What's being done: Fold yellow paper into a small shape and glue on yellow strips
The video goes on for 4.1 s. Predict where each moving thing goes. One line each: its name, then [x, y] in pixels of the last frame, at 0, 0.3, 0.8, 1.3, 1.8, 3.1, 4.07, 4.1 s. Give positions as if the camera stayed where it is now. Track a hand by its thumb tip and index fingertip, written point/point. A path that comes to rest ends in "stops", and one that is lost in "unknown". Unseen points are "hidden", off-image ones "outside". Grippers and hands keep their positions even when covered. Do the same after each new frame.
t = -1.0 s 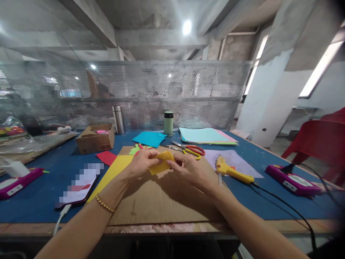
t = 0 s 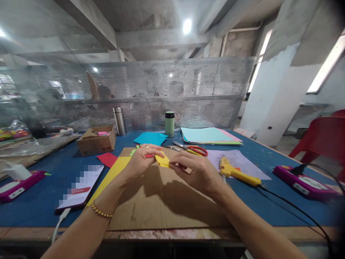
small folded yellow paper: [163, 160] [164, 161] [166, 163] [166, 163] [169, 165] [168, 169] stops
left hand: [158, 157]/[164, 158] [160, 158]/[166, 160] [162, 162]/[166, 164] [162, 162]/[162, 166] [162, 160]/[160, 165] [165, 166]/[162, 170] stops
right hand: [174, 164]/[169, 167] [176, 164]/[171, 166] [175, 164]/[170, 166] [175, 158]/[174, 166] [175, 156]/[176, 163] [169, 164]/[177, 169] stops

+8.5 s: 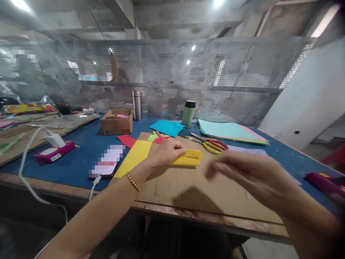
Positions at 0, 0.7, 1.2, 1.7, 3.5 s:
small folded yellow paper: [187, 158] [185, 160] [185, 157] [186, 155] [189, 149]
long yellow paper strip: [133, 158] [133, 158] [133, 158] [133, 158] [140, 161]
left hand: [185, 152]/[183, 156] [187, 151]/[183, 158] [185, 153]/[179, 157] [182, 148]/[179, 152] [153, 149]/[146, 145]

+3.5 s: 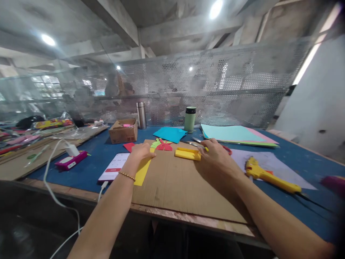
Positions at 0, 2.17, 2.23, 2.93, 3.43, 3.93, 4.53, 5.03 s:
long yellow paper strip: [142, 167] [181, 168] [181, 169] [188, 180] [183, 176] [185, 176] [183, 176] [181, 176]
left hand: [155, 155]/[149, 152] [164, 179]/[172, 181] [163, 182]/[171, 183] [172, 182]/[173, 190] [163, 169]/[162, 174] [164, 169]/[162, 173] [160, 169]/[160, 163] [155, 170]/[155, 164]
right hand: [201, 150]/[200, 148] [202, 175]/[200, 179] [206, 181]/[201, 183] [209, 191]/[205, 194] [203, 175]/[208, 180] [207, 174]/[208, 178] stops

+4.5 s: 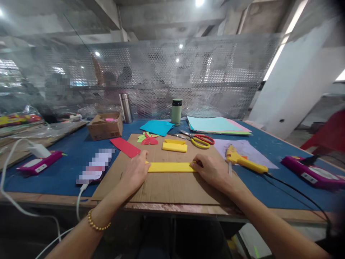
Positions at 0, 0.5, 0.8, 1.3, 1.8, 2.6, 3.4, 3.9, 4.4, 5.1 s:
left hand: [147, 163]/[147, 157] [142, 164]/[142, 158] [143, 164]/[147, 165] [155, 168]/[169, 165] [156, 172]/[172, 165] [167, 175]/[171, 173] [156, 169]/[149, 172] [155, 169]/[155, 169] [168, 180]/[165, 180] [147, 177]/[143, 179]
right hand: [194, 163]/[194, 166] [194, 163]/[195, 166] [194, 163]/[195, 166] [197, 161]/[194, 161] [175, 188]/[174, 176] [182, 184]/[178, 173] [184, 184]/[179, 170] [171, 186]/[172, 177] [192, 183]/[196, 183] [179, 186]/[182, 183]

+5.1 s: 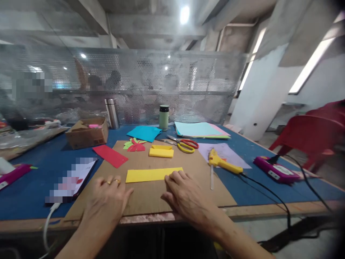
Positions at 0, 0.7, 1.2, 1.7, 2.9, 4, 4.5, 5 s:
long yellow paper strip: [155, 175] [157, 173] [155, 175] [155, 175] [155, 193] stops
flat metal knife: [172, 138] [171, 137] [183, 147] [207, 168] [212, 209] [216, 208] [218, 211] [215, 213]
left hand: [132, 185]/[128, 188] [167, 192]/[164, 175] [162, 189]/[162, 188] [164, 190]/[163, 174] [161, 216]/[164, 197] stops
right hand: [165, 192]/[169, 188] [173, 142]/[174, 141] unknown

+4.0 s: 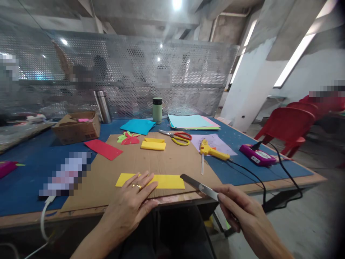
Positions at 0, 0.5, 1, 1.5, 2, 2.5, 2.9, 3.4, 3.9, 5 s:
long yellow paper strip: [150, 181] [150, 181] [150, 181] [137, 182] [138, 181] [138, 181] [138, 181] [140, 180] [146, 183] [149, 184]
flat metal knife: [205, 189] [207, 191] [204, 193] [187, 190] [180, 186] [177, 189] [173, 192] [168, 191] [168, 192] [168, 194]
left hand: [156, 201]/[159, 184] [156, 200]/[159, 184] [156, 201]/[158, 184] [161, 204]/[151, 178] [152, 179]/[167, 174] [151, 180]/[167, 173] [153, 183]/[168, 173] [137, 195]/[144, 180] [151, 215]/[153, 179] [146, 182]/[155, 176]
right hand: [216, 191]/[213, 193] [219, 194]/[214, 193] [207, 190]/[201, 193] [193, 187]/[186, 186] [189, 188]/[178, 183] [190, 193]/[176, 185] [186, 197]/[173, 187] [181, 196]/[168, 186] [186, 196]/[171, 188] [186, 198]/[173, 190]

